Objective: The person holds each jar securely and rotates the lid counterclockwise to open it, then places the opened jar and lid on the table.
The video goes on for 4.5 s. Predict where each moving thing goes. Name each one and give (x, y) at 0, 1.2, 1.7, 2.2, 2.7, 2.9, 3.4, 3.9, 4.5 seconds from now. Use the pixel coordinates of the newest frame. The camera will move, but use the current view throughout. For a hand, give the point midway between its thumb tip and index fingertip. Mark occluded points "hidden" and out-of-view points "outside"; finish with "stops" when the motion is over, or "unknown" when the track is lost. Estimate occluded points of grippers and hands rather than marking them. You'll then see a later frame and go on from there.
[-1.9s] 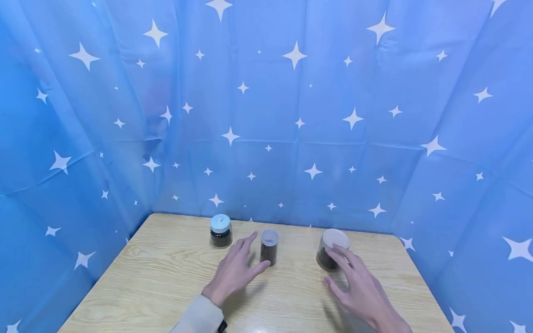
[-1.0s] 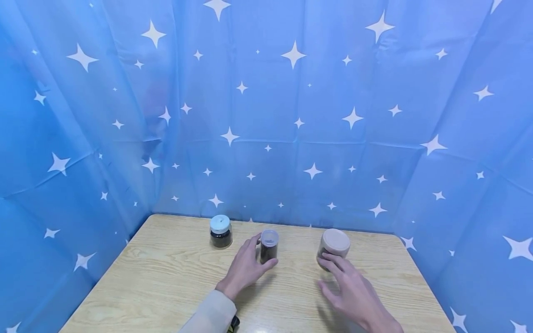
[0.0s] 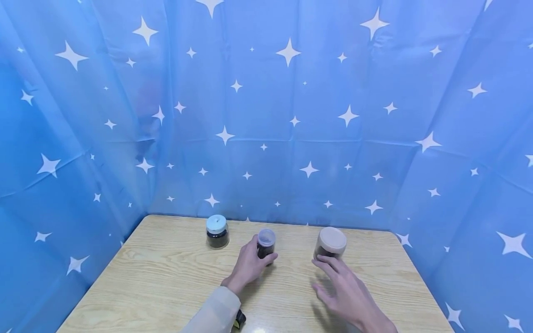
slim jar with translucent lid: (266, 245) (267, 248) (269, 249) (272, 253) (275, 257) (276, 258) (279, 262) (278, 265) (279, 267)
left hand: (277, 246) (280, 248) (284, 250) (286, 255) (289, 260) (289, 264) (291, 269) (292, 272) (294, 275)
right hand: (320, 273) (306, 264) (302, 259) (296, 251) (284, 245) (280, 246) (278, 255) (279, 258) (280, 261)

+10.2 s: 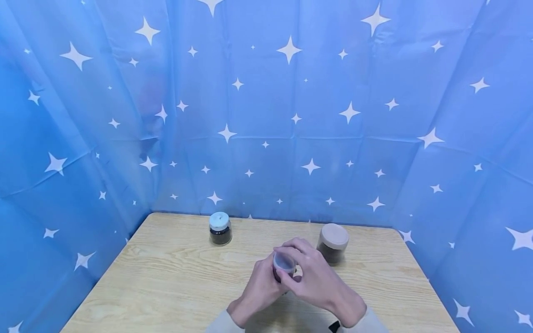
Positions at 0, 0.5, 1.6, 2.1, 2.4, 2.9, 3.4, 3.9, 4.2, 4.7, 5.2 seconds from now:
left hand: (301, 266) (300, 271) (299, 273) (299, 269) (298, 271) (297, 273) (300, 272) stops

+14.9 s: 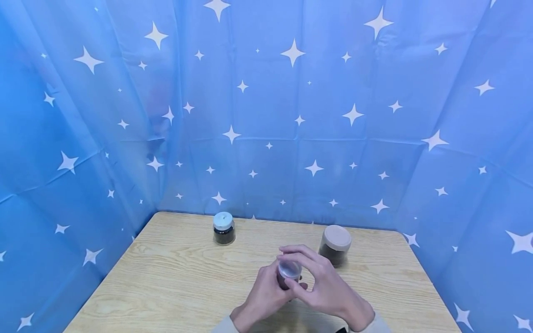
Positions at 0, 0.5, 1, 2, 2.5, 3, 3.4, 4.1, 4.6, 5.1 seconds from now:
right hand: (289, 270) (290, 259) (288, 263) (289, 265) (291, 266) (294, 269) (296, 270) (291, 262) stops

